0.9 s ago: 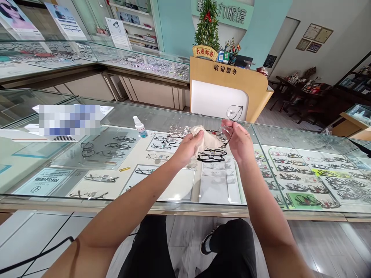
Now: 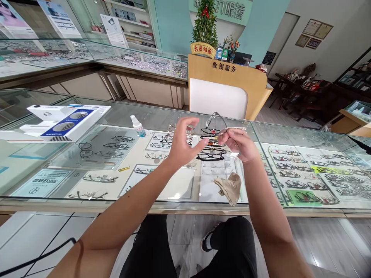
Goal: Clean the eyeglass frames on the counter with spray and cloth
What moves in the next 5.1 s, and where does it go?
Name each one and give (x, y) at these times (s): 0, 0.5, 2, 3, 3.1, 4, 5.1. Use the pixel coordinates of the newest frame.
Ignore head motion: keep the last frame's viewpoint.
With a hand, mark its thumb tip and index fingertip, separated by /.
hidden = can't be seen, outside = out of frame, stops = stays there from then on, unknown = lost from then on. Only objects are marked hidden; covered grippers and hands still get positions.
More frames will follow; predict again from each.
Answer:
black half-rim eyeglasses: (216, 125) (206, 133) (212, 127) (226, 75) (234, 58) (223, 70) (232, 72)
left hand: (209, 139)/(201, 123) (212, 142)/(204, 122) (203, 132)/(194, 116) (182, 66)/(184, 72) (179, 45)/(184, 51) (175, 50)/(183, 45) (214, 81)/(198, 57)
right hand: (227, 130)/(223, 141) (221, 133)/(216, 138) (231, 121)/(230, 124) (264, 80)/(258, 82) (280, 69)/(272, 73) (264, 82)/(256, 83) (276, 78)/(274, 80)

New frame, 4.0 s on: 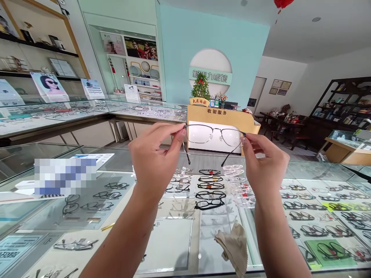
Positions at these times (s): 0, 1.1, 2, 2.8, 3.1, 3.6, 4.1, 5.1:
left hand: (182, 130)/(187, 126) (209, 144)/(197, 130) (203, 141)/(191, 122) (206, 141)/(194, 124) (206, 141)/(196, 125) (205, 141)/(193, 122) (203, 141)/(195, 121) (207, 140)/(192, 127)
right hand: (246, 140)/(242, 140) (255, 138)/(254, 138) (228, 145)/(240, 129) (231, 144)/(247, 124) (234, 144)/(249, 121) (231, 144)/(245, 122) (233, 145)/(246, 120) (235, 143)/(244, 121)

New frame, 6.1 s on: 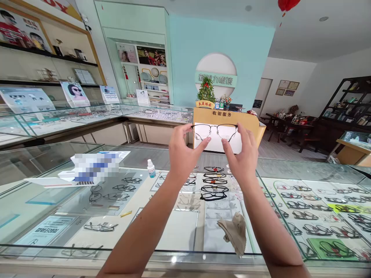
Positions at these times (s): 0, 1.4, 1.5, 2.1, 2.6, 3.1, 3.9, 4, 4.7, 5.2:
black half-rim eyeglasses: (214, 132) (210, 165) (209, 165) (208, 166) (209, 166) (211, 171) (212, 172) (213, 172) (211, 168) (193, 184)
left hand: (207, 139)/(193, 126) (206, 168)/(196, 157) (206, 168)/(196, 157) (206, 168)/(197, 157) (206, 167)/(196, 155) (211, 177)/(209, 162) (210, 178)/(210, 162) (210, 177)/(211, 161) (213, 172)/(212, 173) (191, 186)/(188, 187)
right hand: (224, 140)/(235, 121) (228, 162)/(224, 161) (228, 161)/(223, 161) (227, 162)/(222, 163) (226, 163)/(221, 165) (220, 172)/(220, 174) (219, 176)/(219, 177) (218, 177)/(219, 177) (213, 175)/(212, 176) (223, 167)/(222, 169)

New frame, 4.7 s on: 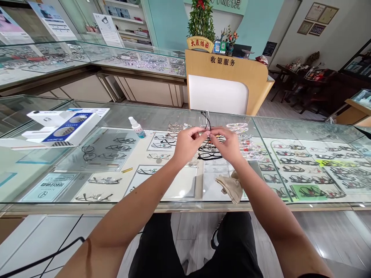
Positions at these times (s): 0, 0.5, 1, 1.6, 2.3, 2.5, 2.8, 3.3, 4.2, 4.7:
black half-rim eyeglasses: (208, 126) (180, 148) (171, 157) (179, 156) stops
thin metal eyeglasses with black temples: hidden hidden (182, 140) (182, 140) (203, 129) (210, 131) (208, 131) (209, 129) (210, 130) (207, 101)
left hand: (210, 133)/(209, 134) (185, 148)/(181, 148) (173, 157)/(174, 155) (178, 147)/(178, 144) (203, 130)/(199, 132) (210, 134)/(206, 137) (212, 135)/(208, 137) (209, 133)/(207, 135) (209, 136)/(207, 138) (197, 123)/(196, 124)
right hand: (210, 135)/(208, 137) (223, 127)/(220, 129) (221, 129)/(220, 130) (220, 131)/(218, 132) (202, 141)/(205, 143) (203, 138)/(211, 144) (206, 135)/(213, 142) (208, 133)/(212, 139) (211, 132)/(213, 135) (221, 127)/(224, 132)

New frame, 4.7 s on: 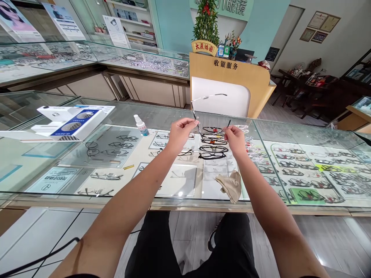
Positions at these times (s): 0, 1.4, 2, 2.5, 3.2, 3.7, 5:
thin metal eyeglasses with black temples: (210, 102) (237, 116) (242, 114) (229, 119) (212, 126) (218, 123) (226, 120)
small spray bottle: (141, 125) (141, 125) (142, 125) (173, 119) (195, 130) (201, 133) (151, 121)
left hand: (199, 122)/(198, 124) (163, 111)/(164, 109) (151, 128)/(142, 123) (169, 107)/(171, 115) (199, 120)/(200, 133) (207, 124)/(203, 138) (160, 113)/(155, 119)
right hand: (222, 128)/(225, 133) (215, 131)/(211, 132) (226, 126)/(221, 129) (225, 126)/(221, 129) (209, 134)/(203, 143) (217, 126)/(210, 136) (225, 123)/(217, 130)

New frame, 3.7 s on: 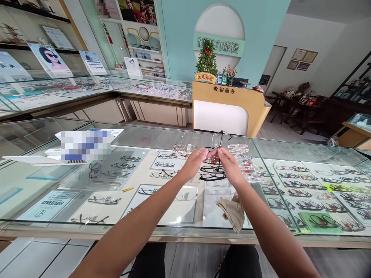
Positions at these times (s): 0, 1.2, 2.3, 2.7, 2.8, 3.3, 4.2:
beige cleaning cloth: (232, 212) (232, 212) (236, 211) (239, 209) (239, 204) (209, 164) (205, 146)
thin metal eyeglasses with black temples: (219, 145) (226, 142) (237, 137) (236, 137) (236, 137) (236, 137) (214, 147)
small spray bottle: (203, 155) (156, 143) (160, 145) stops
left hand: (208, 147)/(205, 159) (165, 136)/(160, 141) (228, 216)/(235, 207) (233, 214)/(230, 216) (233, 203)/(228, 208) (207, 148)/(206, 151) (206, 145)/(204, 147)
right hand: (218, 149)/(211, 158) (225, 146)/(218, 152) (235, 140)/(229, 146) (234, 141)/(228, 146) (234, 140)/(228, 146) (234, 141)/(228, 146) (215, 152)/(210, 161)

